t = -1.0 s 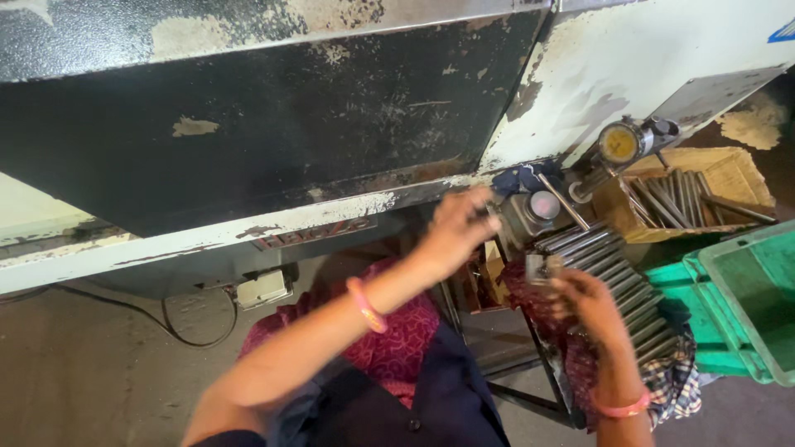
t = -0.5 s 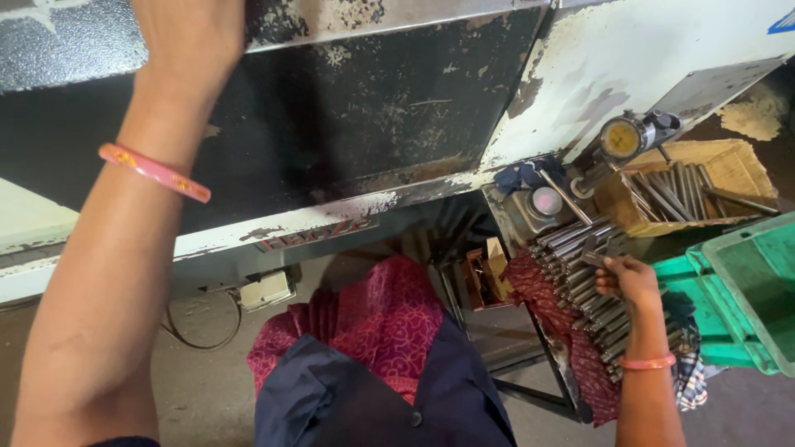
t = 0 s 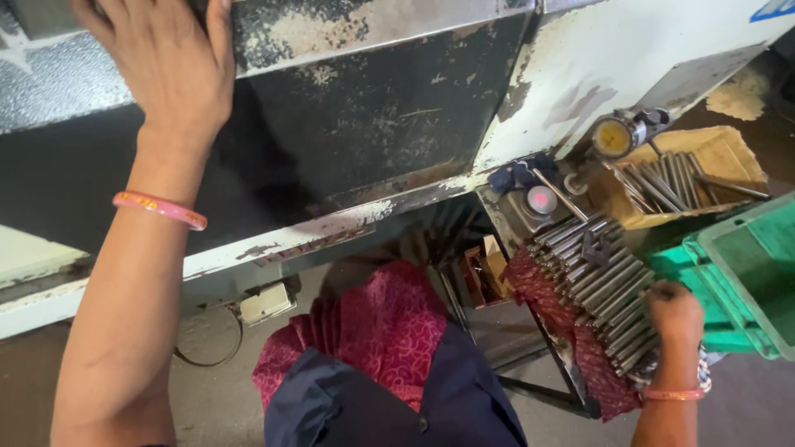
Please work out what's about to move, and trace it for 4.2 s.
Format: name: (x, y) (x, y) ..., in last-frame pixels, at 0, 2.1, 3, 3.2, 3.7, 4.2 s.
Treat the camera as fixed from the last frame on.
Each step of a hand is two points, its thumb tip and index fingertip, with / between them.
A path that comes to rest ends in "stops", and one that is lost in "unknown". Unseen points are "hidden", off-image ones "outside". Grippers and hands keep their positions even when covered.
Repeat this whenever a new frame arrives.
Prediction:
steel rod: hidden (564, 244) (540, 218) (544, 216) (545, 209) (538, 209)
right hand: (641, 283)/(649, 282) (542, 242)/(546, 238) (513, 203)/(514, 206) (516, 200)/(519, 209) (516, 192)/(509, 205) (511, 193)/(506, 198)

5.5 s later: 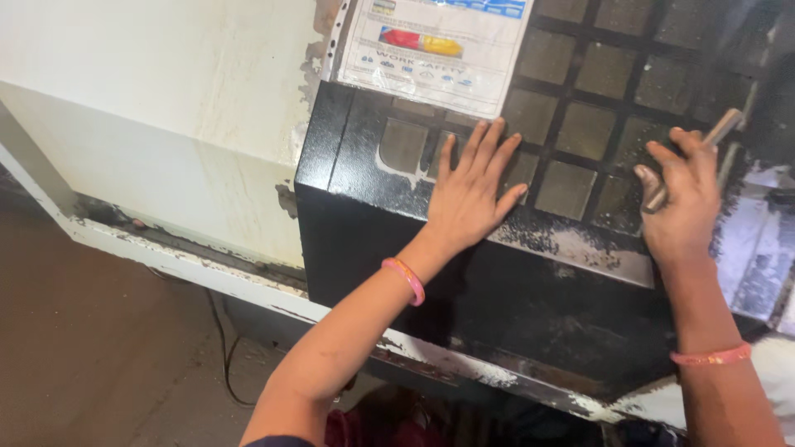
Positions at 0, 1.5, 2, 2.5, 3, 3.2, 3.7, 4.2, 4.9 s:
steel rod: (693, 159) (685, 168) (685, 168) (688, 168) (689, 168) (688, 168) (687, 171) outside outside
right hand: (645, 169)/(654, 150) (624, 183)/(644, 160) (618, 189)/(643, 162) (620, 188)/(645, 163) (634, 181)/(646, 162) (634, 181)/(645, 163) (643, 172)/(651, 165) outside/(782, 270) (786, 340)/(778, 337)

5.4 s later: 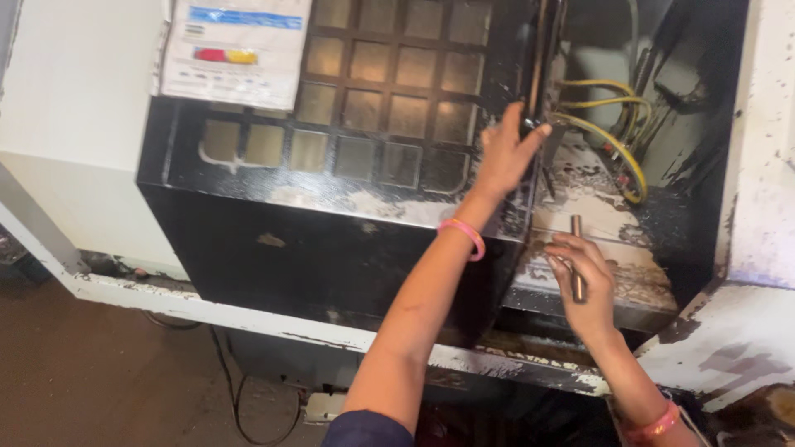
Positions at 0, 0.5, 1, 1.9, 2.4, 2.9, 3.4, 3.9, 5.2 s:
black sliding machine door with grid window: (333, 176) (344, 184) (374, 164) (365, 151) (377, 159) (377, 162) (384, 177) (385, 174) (370, 149)
steel rod: (578, 258) (598, 239) (547, 146) (526, 125) (515, 115) (523, 113) (519, 117) (525, 116) (526, 109)
steel rod: hidden hidden (516, 121) (537, 135) (523, 136) (518, 152) stops
left hand: (549, 127)/(528, 104) (534, 121)/(510, 102) (513, 152)/(495, 144) (496, 175)/(480, 163) (502, 175)/(484, 162) (508, 171)/(491, 155) (516, 164)/(492, 147) (521, 166)/(496, 150) (506, 180)/(489, 166)
right hand: (552, 261)/(550, 251) (575, 222)/(562, 227) (543, 131)/(529, 139) (564, 117)/(537, 127) (540, 112)/(520, 122) (504, 137)/(533, 119) (496, 143)/(506, 127) (498, 144)/(527, 129) (499, 145)/(531, 126)

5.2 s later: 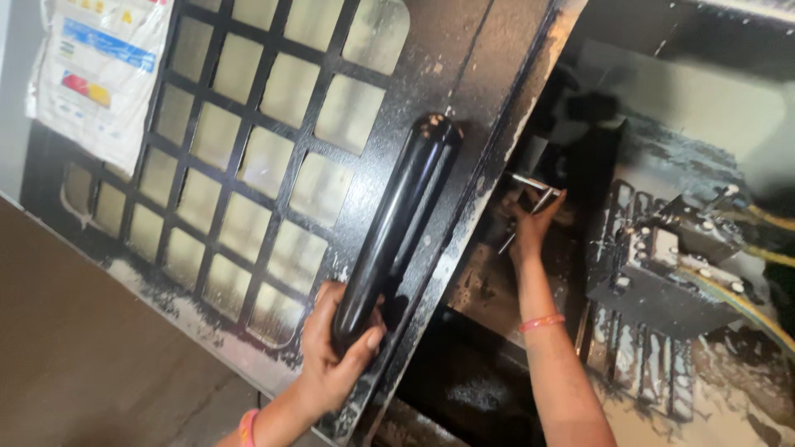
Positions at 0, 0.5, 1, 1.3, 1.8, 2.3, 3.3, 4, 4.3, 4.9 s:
black sliding machine door with grid window: (217, 242) (247, 228) (234, 224) (209, 234) (181, 258) (241, 301) outside outside outside outside
steel rod: (530, 183) (547, 190) (546, 188) (537, 186) (537, 186) hidden hidden hidden hidden hidden
steel rod: (525, 221) (554, 212) (559, 207) (554, 232) (656, 368) outside outside outside outside outside
left hand: (378, 329)/(372, 298) (391, 347)/(373, 334) (392, 351)/(382, 315) (400, 318)/(389, 283) (407, 264)/(391, 231) (504, 312)/(475, 257) outside outside outside outside
right hand: (508, 202)/(566, 185) (533, 191)/(569, 191) (538, 187)/(573, 186) (541, 201)/(564, 180) (654, 322)/(660, 319) outside outside outside outside outside

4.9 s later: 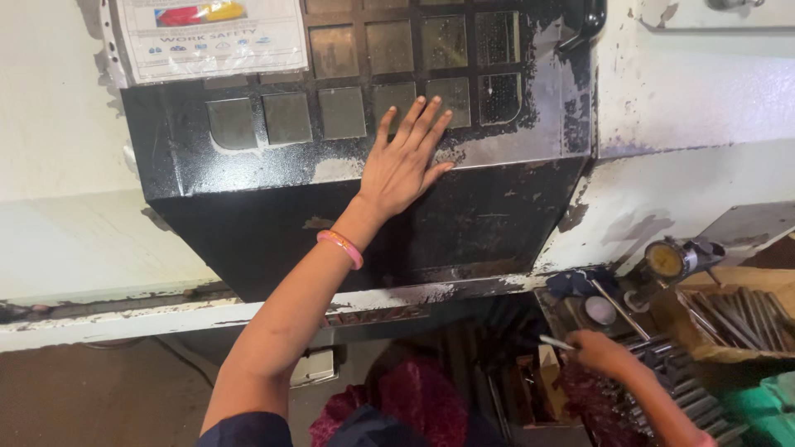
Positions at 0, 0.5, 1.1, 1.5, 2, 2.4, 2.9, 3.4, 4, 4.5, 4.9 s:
steel rod: (569, 346) (562, 335) (620, 301) (625, 303) (627, 305) (631, 304) (631, 307) (639, 303) stops
left hand: (452, 167)/(446, 111) (419, 160)/(403, 107) (432, 156)/(416, 103) (430, 154)/(412, 114) (433, 154)/(414, 108) (433, 156)/(415, 122) (428, 160)/(415, 126) (430, 160)/(413, 124) (437, 157)/(418, 121) stops
right hand: (555, 352)/(561, 353) (557, 340)/(559, 330) (610, 297)/(615, 280) (613, 298)/(622, 279) (615, 304)/(624, 285) (619, 307)/(626, 289) (615, 312)/(637, 290) (620, 306)/(636, 288) (622, 301)/(645, 286) (624, 300)/(643, 283) (622, 301)/(639, 285)

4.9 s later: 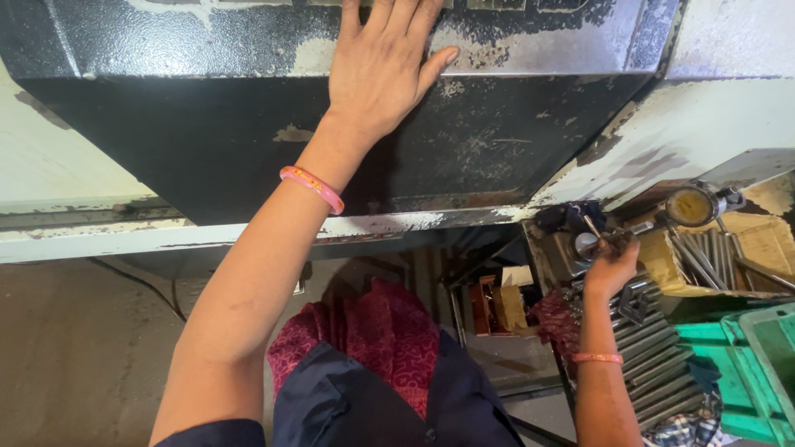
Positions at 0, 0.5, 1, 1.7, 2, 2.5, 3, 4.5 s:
steel rod: (622, 236) (623, 234) (619, 237) (623, 238) (625, 236) (624, 235) (623, 236) (627, 290)
left hand: (455, 47)/outside (454, 45)/outside (452, 48)/outside (448, 51)/outside (456, 48)/outside (454, 51)/outside (452, 51)/outside (450, 60)/(429, 8)
right hand: (604, 236)/(624, 221) (605, 235)/(630, 219) (601, 239)/(626, 222) (602, 239)/(626, 228) (603, 237)/(633, 225) (603, 239)/(632, 225) (602, 238)/(629, 226) (614, 292)/(633, 296)

